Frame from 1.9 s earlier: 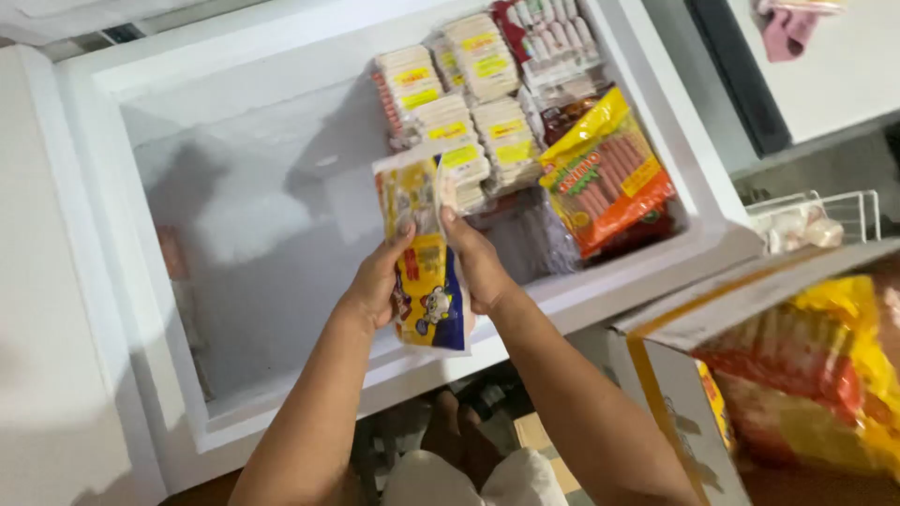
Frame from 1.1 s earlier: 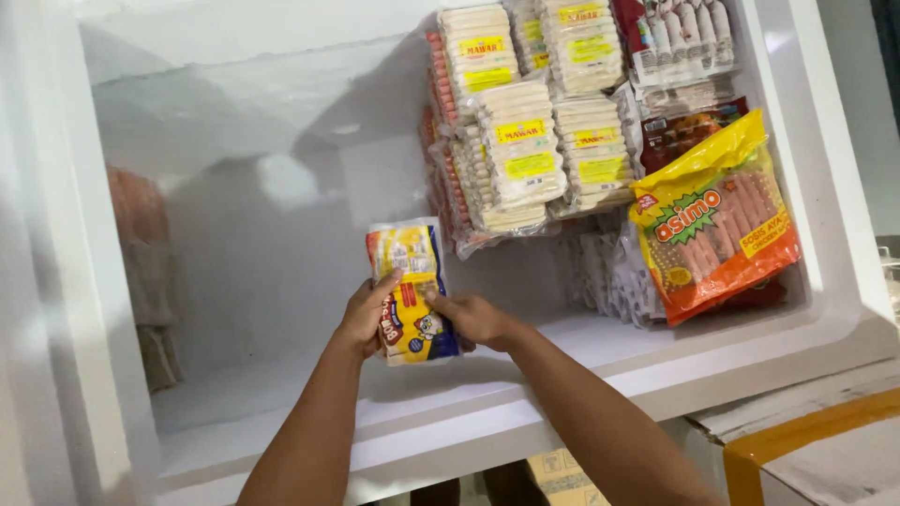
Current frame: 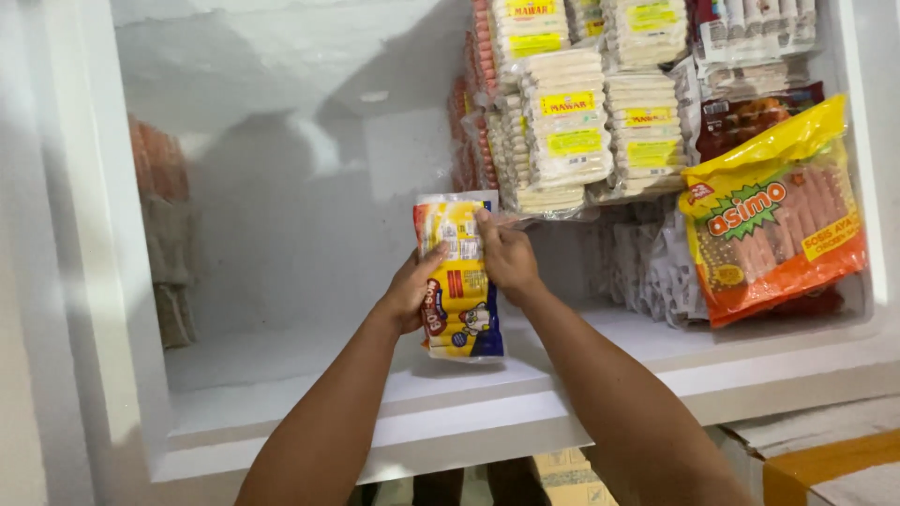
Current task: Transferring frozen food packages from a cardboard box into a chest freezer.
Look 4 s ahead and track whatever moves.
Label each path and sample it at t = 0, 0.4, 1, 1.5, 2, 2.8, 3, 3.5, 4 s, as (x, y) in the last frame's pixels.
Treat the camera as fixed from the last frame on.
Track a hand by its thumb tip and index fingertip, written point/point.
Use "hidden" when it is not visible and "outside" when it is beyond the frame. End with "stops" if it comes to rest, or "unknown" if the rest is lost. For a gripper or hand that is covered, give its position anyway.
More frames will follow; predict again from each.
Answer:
yellow Bon-Bon sausage pack: (458, 277) (454, 269) (455, 261) (463, 246) (482, 261) (503, 281) (491, 276) (487, 254) (481, 270)
left hand: (443, 245)/(457, 241) (434, 238)/(464, 242) (426, 232)/(441, 264) (456, 244)/(462, 261) (471, 291)/(447, 284) (455, 275)/(437, 269) stops
right hand: (477, 217)/(476, 238) (486, 215)/(438, 228) (467, 232)/(464, 236) (446, 290)/(508, 211) (474, 296)/(499, 242) (510, 292)/(498, 267) (505, 295)/(495, 261) (503, 298)/(494, 264) (521, 311)/(512, 277)

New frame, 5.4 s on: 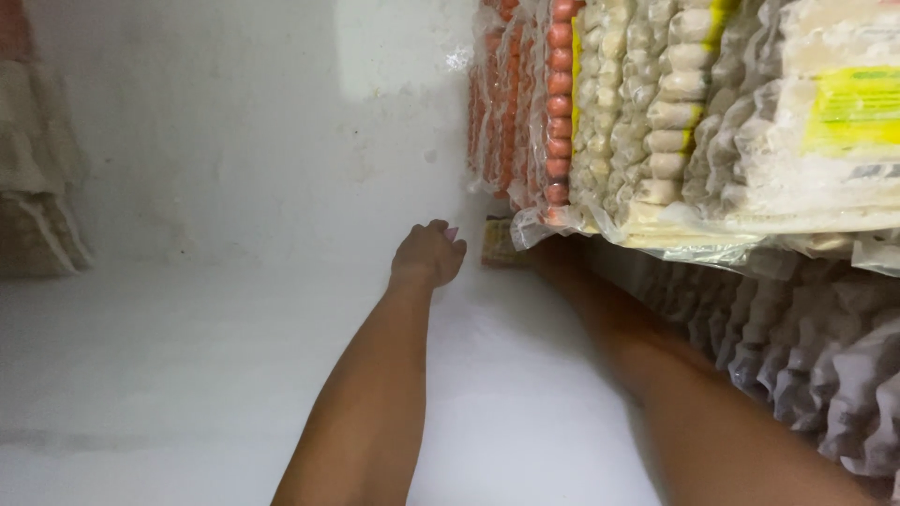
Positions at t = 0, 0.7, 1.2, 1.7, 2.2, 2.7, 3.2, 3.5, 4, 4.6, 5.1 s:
yellow Bon-Bon sausage pack: (509, 242) (512, 251) (509, 252) (598, 254) (598, 254) hidden hidden hidden hidden hidden hidden
pink wiping cloth: (451, 233) (444, 233) (456, 236) (499, 237) hidden hidden hidden hidden hidden hidden hidden
left hand: (461, 243)/(445, 232) (455, 242)/(439, 234) (461, 245)/(449, 242) (504, 217)/(506, 227) (565, 300)/(579, 247) (733, 486)/(777, 383) unknown
right hand: (521, 293)/(521, 239) (483, 294)/(488, 231) (469, 286)/(477, 216) (485, 267)/(518, 208) (592, 354)/(679, 244) outside unknown

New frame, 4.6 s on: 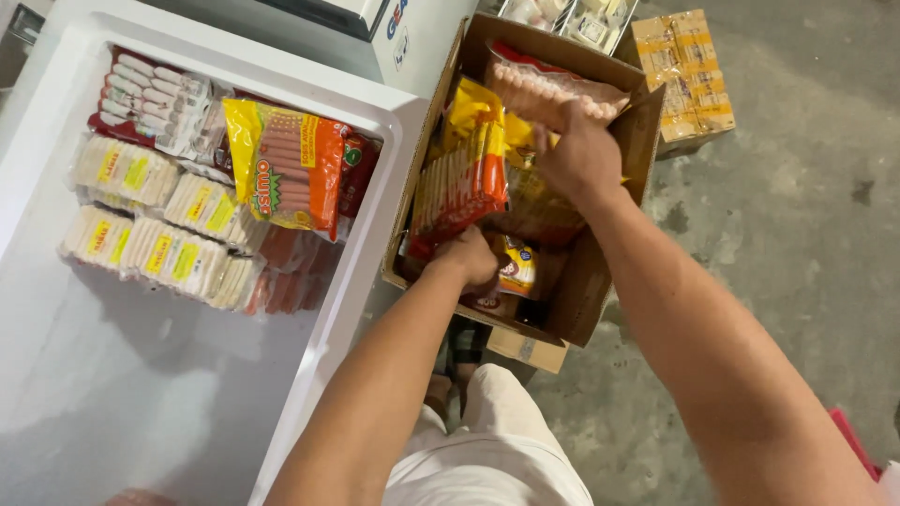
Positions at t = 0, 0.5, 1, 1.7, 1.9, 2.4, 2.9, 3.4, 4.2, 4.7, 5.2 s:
yellow Bon-Bon sausage pack: (554, 89) (553, 95) (546, 102) (541, 289) (522, 315) (385, 293) (177, 367) (168, 438) (143, 468) (114, 455) (103, 442)
pink wiping cloth: hidden hidden hidden hidden (501, 380) (368, 420) (236, 461) (106, 501) (89, 420) outside (143, 489)
left hand: (485, 260)/(473, 234) (500, 252)/(482, 217) (494, 252)/(475, 221) (507, 269)/(548, 269) (498, 290)/(544, 277) (297, 309)/(386, 241) (95, 410)/(178, 331) (94, 479)/(146, 403) outside/(97, 429) (56, 480)/(54, 434) (55, 494)/(86, 424)
right hand: (536, 141)/(556, 119) (548, 123)/(578, 83) (539, 128)/(560, 89) (527, 328)/(544, 286) (526, 330)/(556, 277) (420, 236)/(398, 254) (211, 309)/(197, 363) (150, 505)/(110, 489) (96, 449)/(102, 405) outside/(38, 486) (169, 480)/(130, 468)

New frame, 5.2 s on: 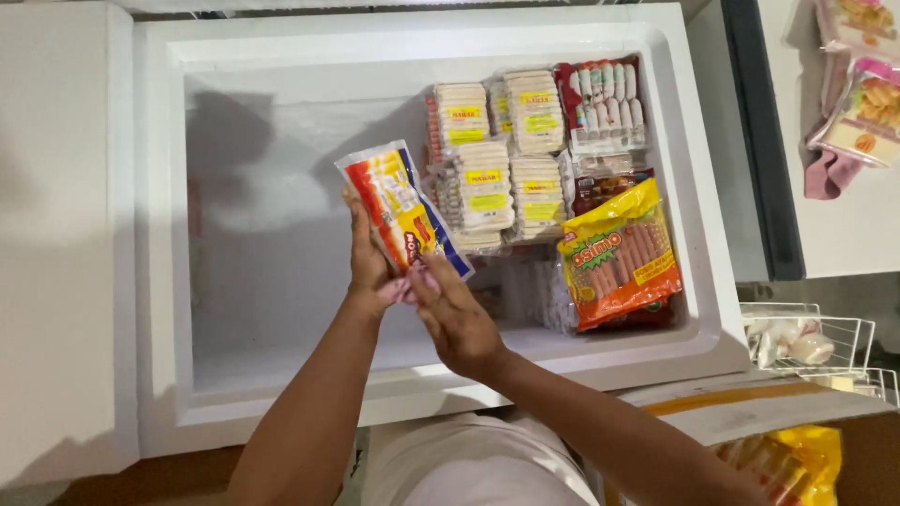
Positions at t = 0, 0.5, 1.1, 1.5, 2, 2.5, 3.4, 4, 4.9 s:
yellow Bon-Bon sausage pack: (402, 218) (424, 220) (411, 215) (425, 218) (434, 264) (430, 247) (432, 283) (457, 295) (449, 294)
pink wiping cloth: (404, 288) (416, 259) (431, 226) (460, 209) (438, 198) (465, 213) (492, 275) hidden hidden
left hand: (353, 206)/(403, 191) (373, 195)/(409, 206) (408, 212)/(404, 198) (391, 194)/(422, 192) (410, 223)/(444, 224) (414, 228)/(444, 229) (439, 277)/(429, 256) (456, 323)/(458, 270) (427, 290)/(429, 284)
right hand: (423, 308)/(419, 267) (457, 246)/(449, 259) (450, 261)/(438, 244) (439, 233)/(453, 198) (456, 198)/(447, 186) (467, 238)/(467, 217) (493, 264)/(490, 272) (474, 300)/(473, 303) (481, 305)/(490, 292)

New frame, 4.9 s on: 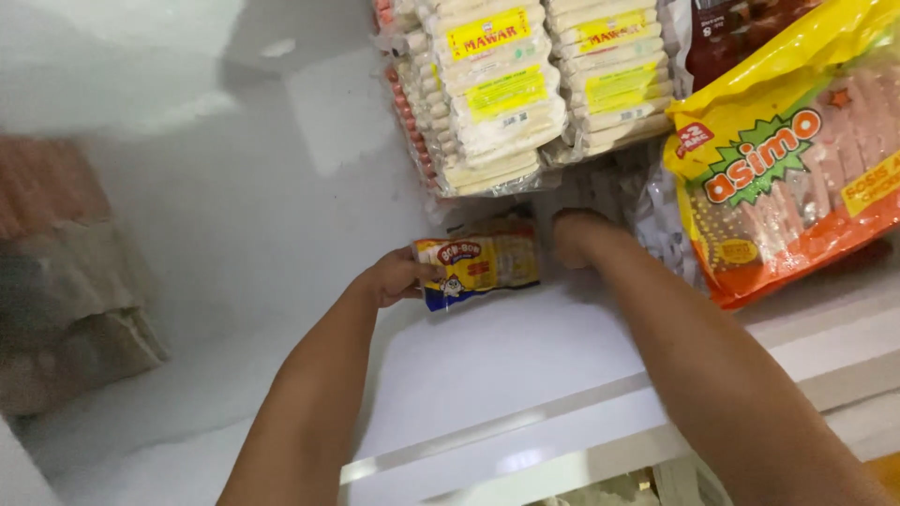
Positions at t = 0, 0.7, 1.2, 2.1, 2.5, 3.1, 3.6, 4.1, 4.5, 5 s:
yellow Bon-Bon sausage pack: (478, 266) (490, 261) (497, 266) (505, 268) (504, 268) (494, 272) (501, 253) (492, 262) (488, 258) (476, 267)
left hand: (441, 271)/(444, 256) (468, 268)/(469, 259) (482, 264)/(473, 241) (509, 286)/(497, 258) (504, 302)/(492, 271) (515, 278)/(500, 242) (486, 275)/(489, 242) (470, 279)/(468, 245) (477, 269)/(460, 237) (472, 259)/(464, 248)
right hand: (532, 277)/(542, 248) (526, 273)/(518, 257) (534, 301)/(520, 282) (528, 304)/(524, 295) (524, 305)/(523, 291) (520, 289)/(521, 274) (543, 274)/(531, 257) (534, 274)/(520, 245) (522, 282)/(514, 264) (525, 295)/(513, 267)

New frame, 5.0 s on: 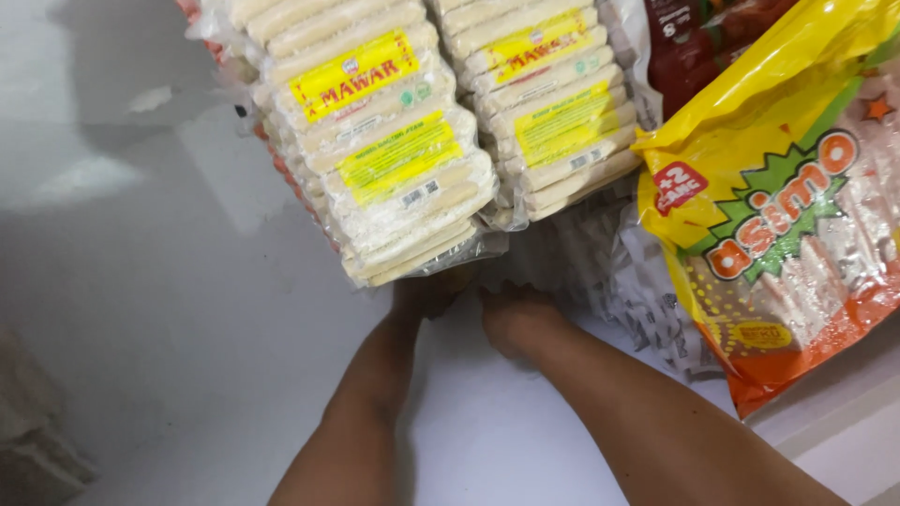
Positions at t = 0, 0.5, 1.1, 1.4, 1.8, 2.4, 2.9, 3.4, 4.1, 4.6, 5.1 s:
yellow Bon-Bon sausage pack: (450, 285) (458, 290) (461, 297) (463, 302) hidden hidden hidden hidden hidden hidden (472, 254)
left hand: (444, 278)/(434, 265) (453, 283)/(442, 268) (444, 334)/(433, 315) (443, 343)/(432, 323) (442, 347)/(432, 327) (419, 371)/(409, 350) (413, 377)/(404, 355) (410, 371)/(401, 350) (446, 308)/(436, 291) (439, 297)/(430, 280) (469, 312)/(458, 278)
right hand: (501, 323)/(485, 290) (506, 322)/(494, 292) (535, 315)/(524, 285) (530, 327)/(514, 287) (529, 347)/(516, 323) (507, 315)/(504, 295) (531, 315)/(526, 297) (537, 326)/(531, 306) (512, 309)/(506, 287) (480, 277)/(474, 253) (520, 324)/(520, 311)

